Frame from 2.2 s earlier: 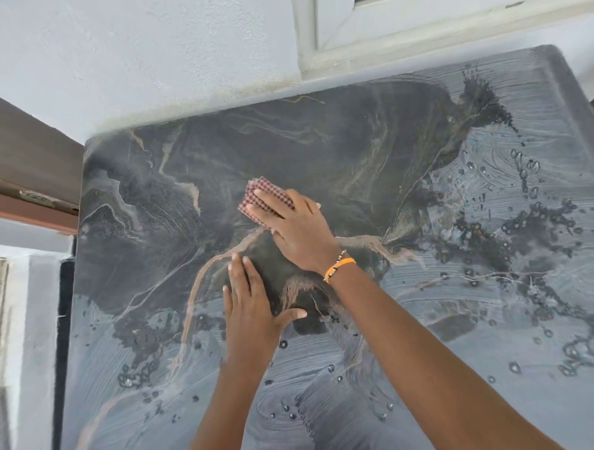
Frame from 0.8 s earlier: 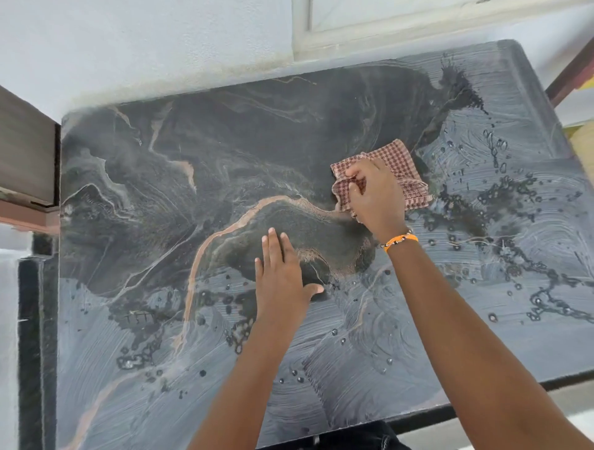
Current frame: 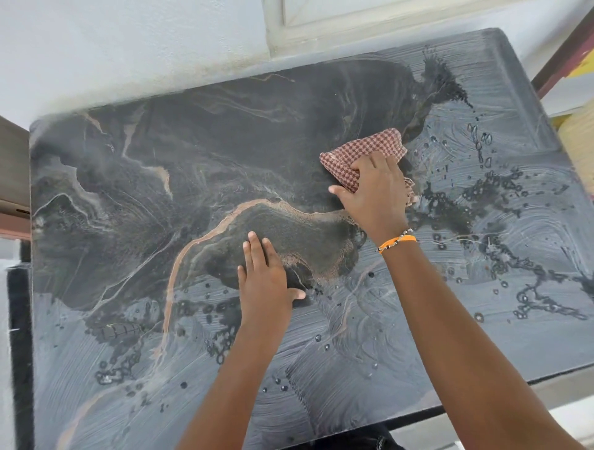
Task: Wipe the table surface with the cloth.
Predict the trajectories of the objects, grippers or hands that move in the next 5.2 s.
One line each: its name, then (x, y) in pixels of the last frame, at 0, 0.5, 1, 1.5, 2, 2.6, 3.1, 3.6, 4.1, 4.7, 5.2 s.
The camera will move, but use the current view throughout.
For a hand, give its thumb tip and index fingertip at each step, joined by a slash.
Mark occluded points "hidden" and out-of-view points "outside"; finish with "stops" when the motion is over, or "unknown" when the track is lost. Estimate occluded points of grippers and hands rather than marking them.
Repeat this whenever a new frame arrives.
red checkered cloth: (365, 161) (281, 148) (275, 188) (342, 129) (202, 213) (415, 223) (378, 188) (482, 207) (495, 119) (383, 124) (519, 108)
left hand: (302, 285)/(262, 234) (300, 286)/(259, 234) (291, 285)/(231, 242) (279, 295)/(223, 252) (273, 312)/(213, 270) (303, 320)/(258, 266) (364, 292)/(314, 239) (420, 267)/(375, 213) (441, 223)/(386, 178) (438, 218)/(384, 173) (437, 195)/(377, 158)
right hand: (337, 181)/(356, 167) (302, 124)/(308, 120) (247, 216)/(239, 182) (311, 135)/(317, 105) (172, 243)/(162, 209) (376, 224)/(397, 193) (345, 212)/(346, 175) (444, 213)/(457, 180) (464, 130)/(467, 100) (365, 147)/(357, 114) (481, 109)/(498, 82)

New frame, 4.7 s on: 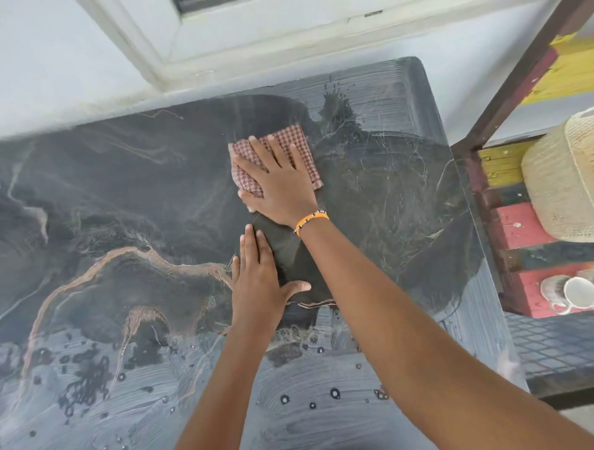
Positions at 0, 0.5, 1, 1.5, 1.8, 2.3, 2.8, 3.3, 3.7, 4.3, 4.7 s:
red checkered cloth: (275, 165) (424, 153) (220, 114) (410, 82) (423, 104) (477, 298) (241, 266) (363, 310) (272, 339) (177, 354) (180, 393)
left hand: (309, 278)/(256, 226) (308, 254)/(252, 208) (289, 246)/(250, 203) (352, 276)/(303, 213) (351, 279)/(304, 213) (354, 315)/(303, 245) (258, 379)/(203, 317) (211, 423)/(153, 363) (209, 422)/(149, 364) (122, 436)/(56, 396) (116, 440)/(49, 397)
right hand: (245, 194)/(240, 157) (379, 153)/(402, 123) (192, 145)/(184, 112) (377, 89)/(383, 58) (394, 112)/(403, 81) (435, 295)/(455, 260) (207, 304)/(204, 264) (330, 313)/(335, 276) (235, 342)/(245, 303) (157, 389)/(142, 354) (141, 408)/(159, 357)

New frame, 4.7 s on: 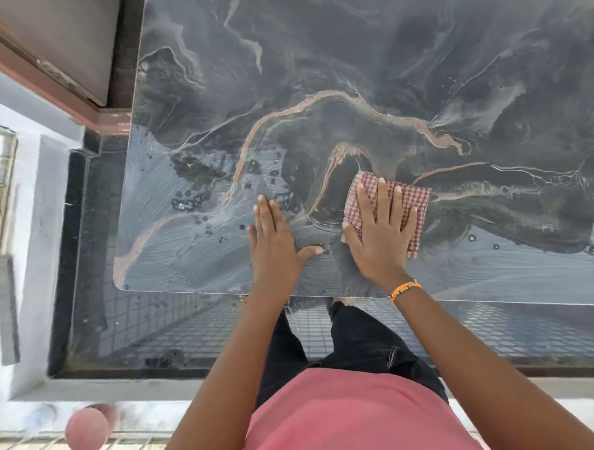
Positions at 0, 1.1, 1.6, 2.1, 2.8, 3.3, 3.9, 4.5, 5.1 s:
red checkered cloth: (387, 213) (252, 220) (146, 119) (139, 249) (187, 218) (130, 249) (343, 267) (205, 236) (433, 282)
left hand: (323, 243)/(268, 198) (201, 250)/(148, 203) (159, 286)/(99, 247) (143, 294)/(123, 268) (137, 290)/(127, 270) (140, 311)/(139, 284) (145, 294)/(146, 288) (180, 302)/(187, 299) (260, 316)/(274, 289)
right hand: (348, 221)/(362, 187) (218, 235)/(230, 197) (128, 149)/(116, 120) (137, 293)/(109, 269) (156, 238)/(161, 204) (111, 289)/(98, 259) (309, 275)/(322, 241) (181, 265)/(172, 234) (396, 272)/(419, 245)

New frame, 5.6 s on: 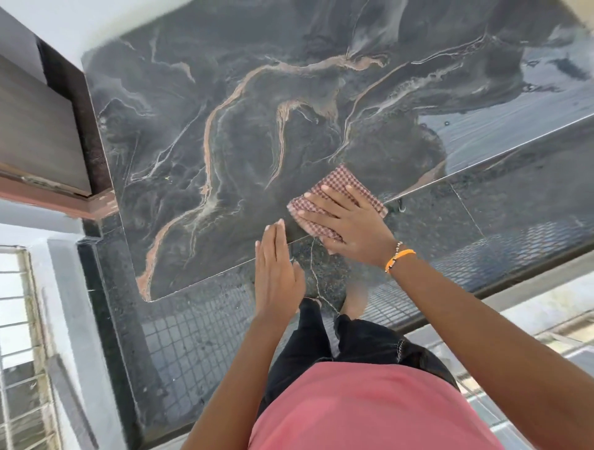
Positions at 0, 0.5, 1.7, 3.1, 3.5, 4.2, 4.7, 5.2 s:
red checkered cloth: (336, 204) (517, 134) (552, 117) (505, 61) (567, 15) (557, 103) outside outside
left hand: (290, 262)/(276, 221) (361, 213)/(349, 174) (419, 188)/(406, 136) (482, 158)/(473, 91) (510, 154)/(495, 90) (513, 152)/(498, 87) outside outside
right hand: (322, 236)/(304, 211) (483, 142)/(488, 115) (510, 125)/(518, 99) (470, 80)/(468, 53) (533, 28)/(536, 2) (520, 128)/(512, 102) outside outside

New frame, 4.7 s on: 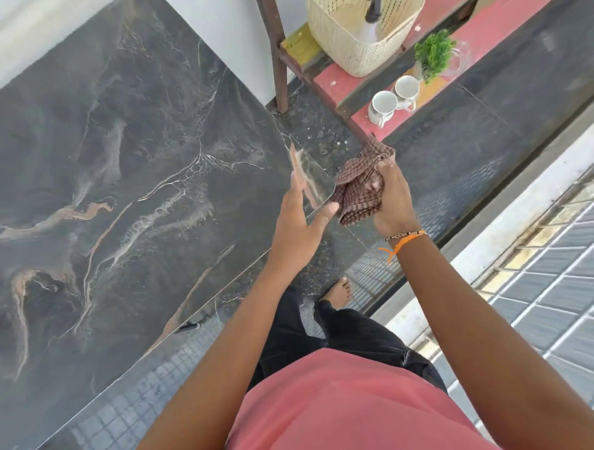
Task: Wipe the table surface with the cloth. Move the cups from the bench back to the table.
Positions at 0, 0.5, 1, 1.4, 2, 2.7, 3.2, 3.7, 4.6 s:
red checkered cloth: (362, 182) (397, 87) (386, 51) (403, 7) outside outside outside (357, 8) (357, 16)
left hand: (335, 200)/(294, 168) (366, 96)/(350, 90) (356, 55)/(357, 62) (384, 7)/(393, 29) outside/(384, 25) outside outside (341, 9)/outside (385, 117)/(384, 125)
right hand: (376, 164)/(363, 156) (430, 60)/(406, 53) (393, 30)/(395, 17) outside outside outside outside outside (409, 104)/(413, 109)

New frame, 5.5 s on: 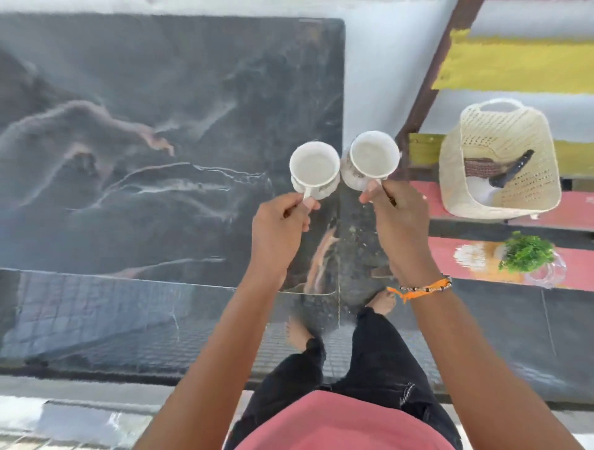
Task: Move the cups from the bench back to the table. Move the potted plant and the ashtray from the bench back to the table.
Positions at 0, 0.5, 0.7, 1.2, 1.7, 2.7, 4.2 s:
white ceramic cup: (315, 170) (64, 149) outside outside outside outside hidden
white ceramic cup: (371, 160) (126, 136) (58, 103) outside outside outside hidden
left hand: (310, 198)/(321, 206) (95, 175)/(107, 183) (36, 142)/(49, 153) outside outside outside (497, 270)/(497, 262)
right hand: (371, 186)/(357, 200) (152, 154)/(143, 173) (89, 123)/(82, 140) outside/(6, 87) outside (3, 83)/outside (546, 300)/(544, 290)

